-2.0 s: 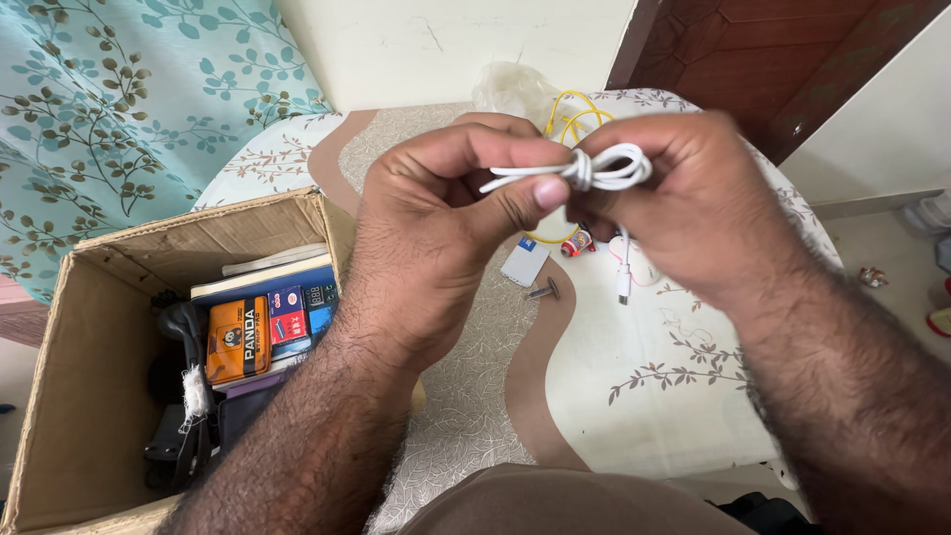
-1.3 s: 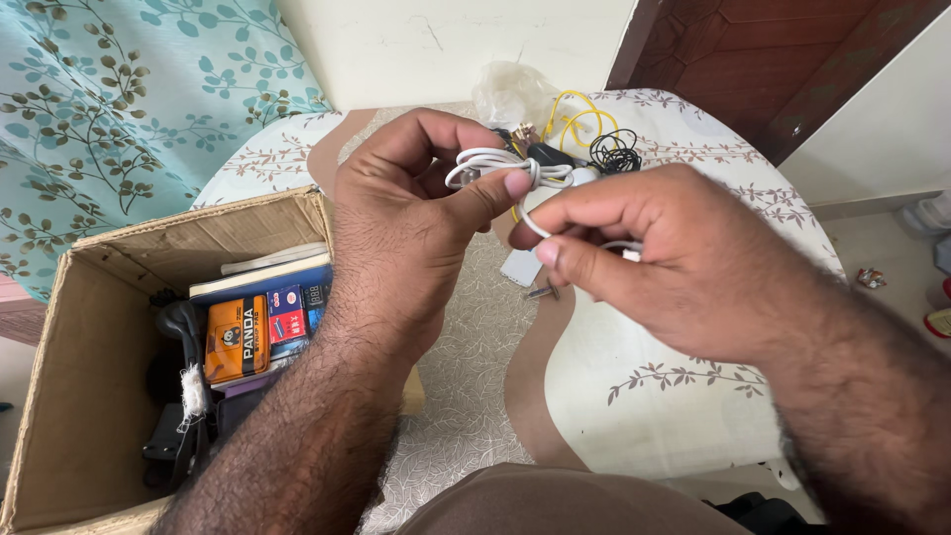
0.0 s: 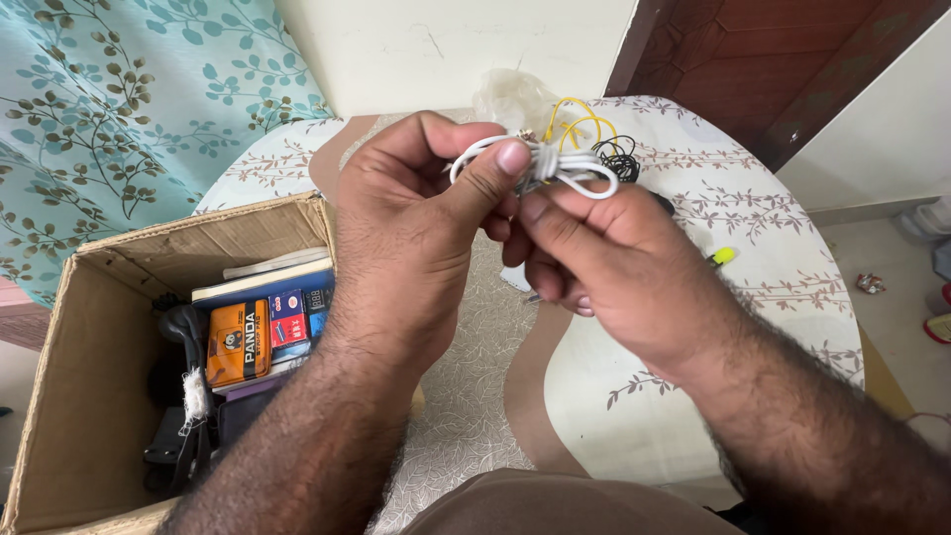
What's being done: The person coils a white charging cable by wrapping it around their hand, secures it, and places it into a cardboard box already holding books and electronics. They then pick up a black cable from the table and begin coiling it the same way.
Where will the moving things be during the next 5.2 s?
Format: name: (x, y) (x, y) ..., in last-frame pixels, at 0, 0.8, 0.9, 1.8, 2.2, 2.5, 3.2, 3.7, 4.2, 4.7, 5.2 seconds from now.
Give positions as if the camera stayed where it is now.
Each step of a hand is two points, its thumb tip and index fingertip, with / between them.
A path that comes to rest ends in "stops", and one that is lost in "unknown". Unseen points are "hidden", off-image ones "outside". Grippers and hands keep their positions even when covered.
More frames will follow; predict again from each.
white charging cable: (542, 162) (538, 211) (544, 218) (566, 167) (532, 157) (515, 162) (536, 153) (508, 163) (492, 176) (496, 176) (508, 176)
left hand: (517, 150)/(505, 153) (529, 212)/(522, 211) (537, 220)/(533, 219) (533, 181)/(518, 178) (525, 171)/(492, 180) (505, 169)/(473, 178) (508, 207)/(508, 179) (514, 221)/(501, 215) (513, 229)/(507, 224) (508, 234)/(515, 228) (522, 223)/(527, 228)
right hand: (533, 201)/(508, 248) (547, 210)/(552, 212) (564, 205)/(563, 207) (580, 179)/(560, 184) (543, 197)/(520, 209) (534, 202)/(504, 211) (543, 203)/(523, 193) (543, 207)/(527, 188) (531, 208)/(521, 193) (518, 214)/(506, 181) (524, 209)/(511, 211)

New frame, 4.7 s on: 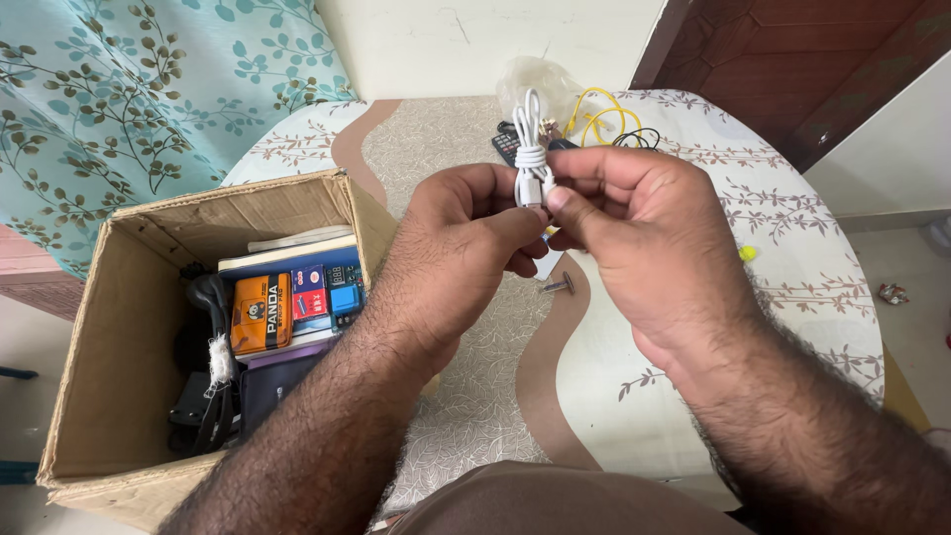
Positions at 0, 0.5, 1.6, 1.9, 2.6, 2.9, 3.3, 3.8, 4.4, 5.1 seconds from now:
white charging cable: (530, 158) (542, 158) (535, 161) (539, 162) (499, 165) (486, 174) (483, 178) (479, 174) (503, 180) (472, 187)
left hand: (539, 216)/(546, 212) (554, 206)/(557, 212) (540, 197)/(524, 230) (540, 203)/(523, 222) (533, 164)/(531, 190) (512, 175)/(518, 186) (512, 184)/(504, 177) (515, 178)/(496, 169) (491, 152)/(507, 161) (457, 172)/(478, 171)
right hand: (550, 197)/(539, 163) (555, 193)/(541, 195) (553, 183)/(535, 207) (555, 199)/(544, 229) (550, 189)/(534, 173) (536, 198)/(525, 198) (532, 206)/(521, 188) (531, 197)/(529, 162) (544, 195)/(555, 184) (521, 186)/(509, 173)

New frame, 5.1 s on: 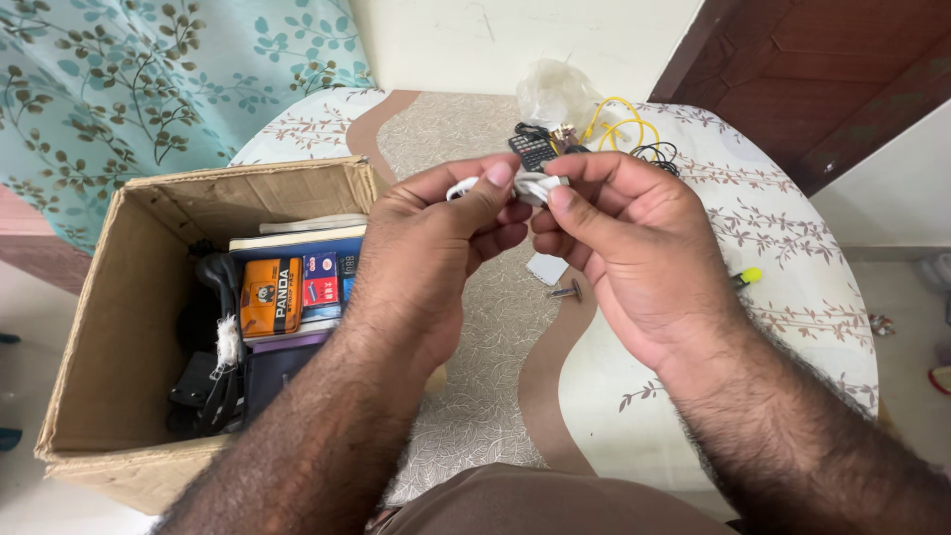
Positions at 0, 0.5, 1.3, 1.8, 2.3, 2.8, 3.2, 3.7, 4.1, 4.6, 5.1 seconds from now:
white charging cable: (513, 186) (471, 234) (348, 319) (349, 331) (341, 339) (345, 338) (342, 333) (337, 325) (318, 321) (348, 325) (332, 328)
left hand: (501, 170)/(518, 171) (409, 217)/(425, 226) (176, 247)/(183, 240) (199, 249)/(203, 248) (211, 246)/(216, 251) (233, 291)/(233, 267) (284, 313)/(271, 266) (299, 311)/(272, 265) (292, 310)/(259, 250) (351, 264)/(312, 230) (549, 201)/(521, 189)
right hand: (563, 190)/(550, 175) (471, 235)/(462, 220) (327, 320)/(314, 314) (337, 318)/(342, 309) (334, 327)/(342, 321) (322, 325)/(325, 326) (322, 345)/(324, 340) (332, 372)/(337, 360) (342, 369)/(327, 358) (370, 314)/(359, 305) (586, 252)/(569, 247)

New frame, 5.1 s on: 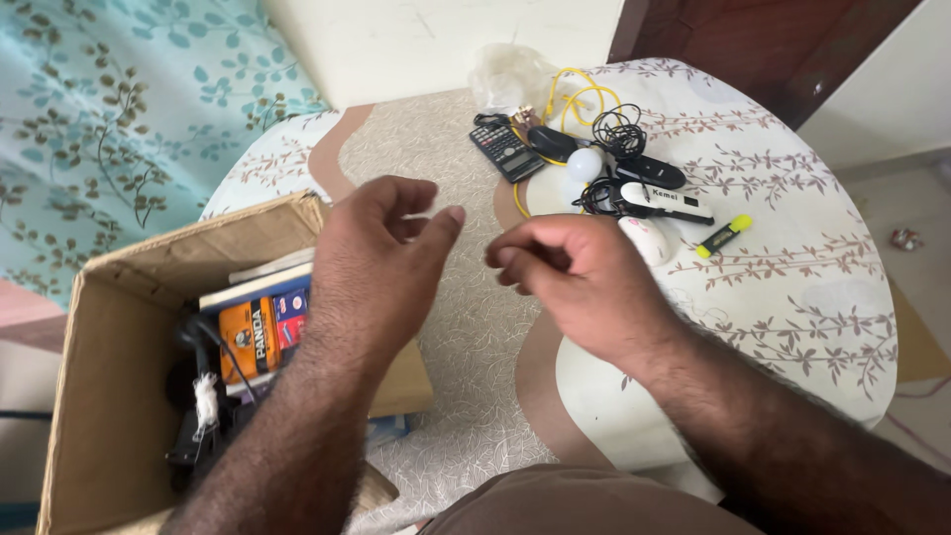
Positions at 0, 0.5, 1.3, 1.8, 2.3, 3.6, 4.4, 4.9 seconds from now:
thick black cable: (602, 198) (602, 198) (602, 198) (602, 198) (602, 198) (607, 177) (596, 193) (613, 205)
left hand: (450, 219)/(429, 210) (506, 220)/(503, 230) (494, 217)/(492, 226) (480, 215)/(479, 224) (483, 210)/(482, 218) (506, 190)/(503, 201) (503, 195)/(498, 208) (500, 210)/(496, 223)
right hand: (503, 260)/(488, 257) (584, 257)/(573, 252) (555, 240)/(550, 234) (566, 229)/(559, 231) (570, 237)/(565, 239) (575, 203)/(593, 184) (577, 211)/(588, 186) (605, 218)/(612, 198)

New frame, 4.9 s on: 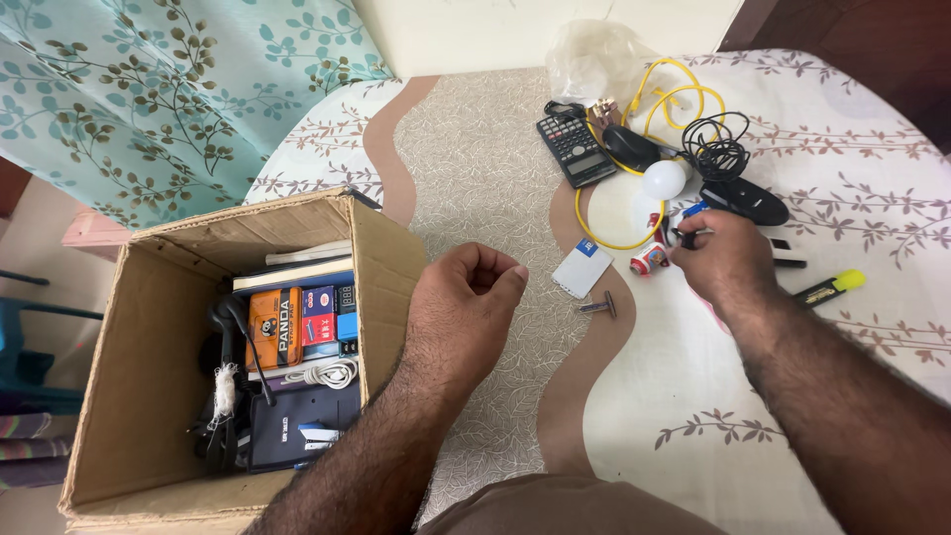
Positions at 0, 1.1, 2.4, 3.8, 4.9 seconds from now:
thick black cable: (684, 233) (675, 310) (593, 352) (480, 310) (414, 308)
white Kemei hair trimmer: (782, 253) (738, 307) (569, 512) stops
left hand: (516, 272)/(512, 282) (475, 359)/(476, 364) (504, 365)/(500, 372) (418, 288)/(428, 274) (398, 273)/(401, 263)
right hand: (666, 257)/(681, 233) (689, 325)/(699, 301) (627, 341)/(616, 326) (643, 253)/(621, 255) (600, 321)/(602, 298)

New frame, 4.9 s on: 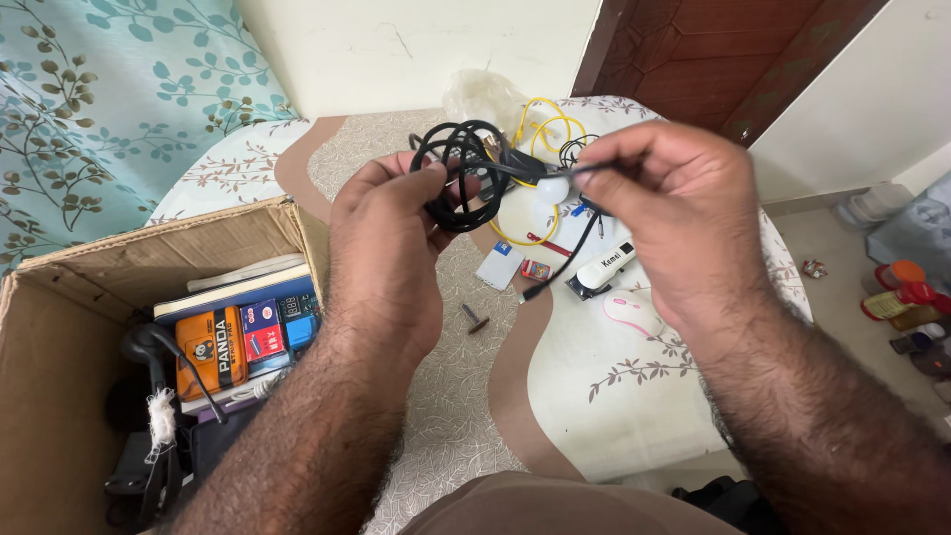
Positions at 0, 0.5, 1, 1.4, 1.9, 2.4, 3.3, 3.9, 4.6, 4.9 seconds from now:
thick black cable: (464, 175) (496, 180) (533, 165) (548, 151) (557, 159) (564, 203) (536, 203) (487, 168) (446, 154) (447, 171)
left hand: (434, 170)/(434, 163) (450, 172)/(467, 125) (504, 198)/(432, 96) (435, 202)/(381, 135) (430, 167)/(373, 171) (505, 151)/(518, 200) (529, 213)/(523, 205) (463, 189)/(472, 176) (401, 151)/(418, 149) (450, 173)/(415, 172)
right hand: (582, 181)/(584, 159) (529, 198)/(525, 170) (585, 149)/(580, 162) (620, 137)/(604, 148) (659, 127)/(630, 143) (604, 142)/(581, 145) (579, 159)/(573, 176) (589, 156)/(541, 207) (531, 208)/(531, 204) (507, 228)/(507, 222)

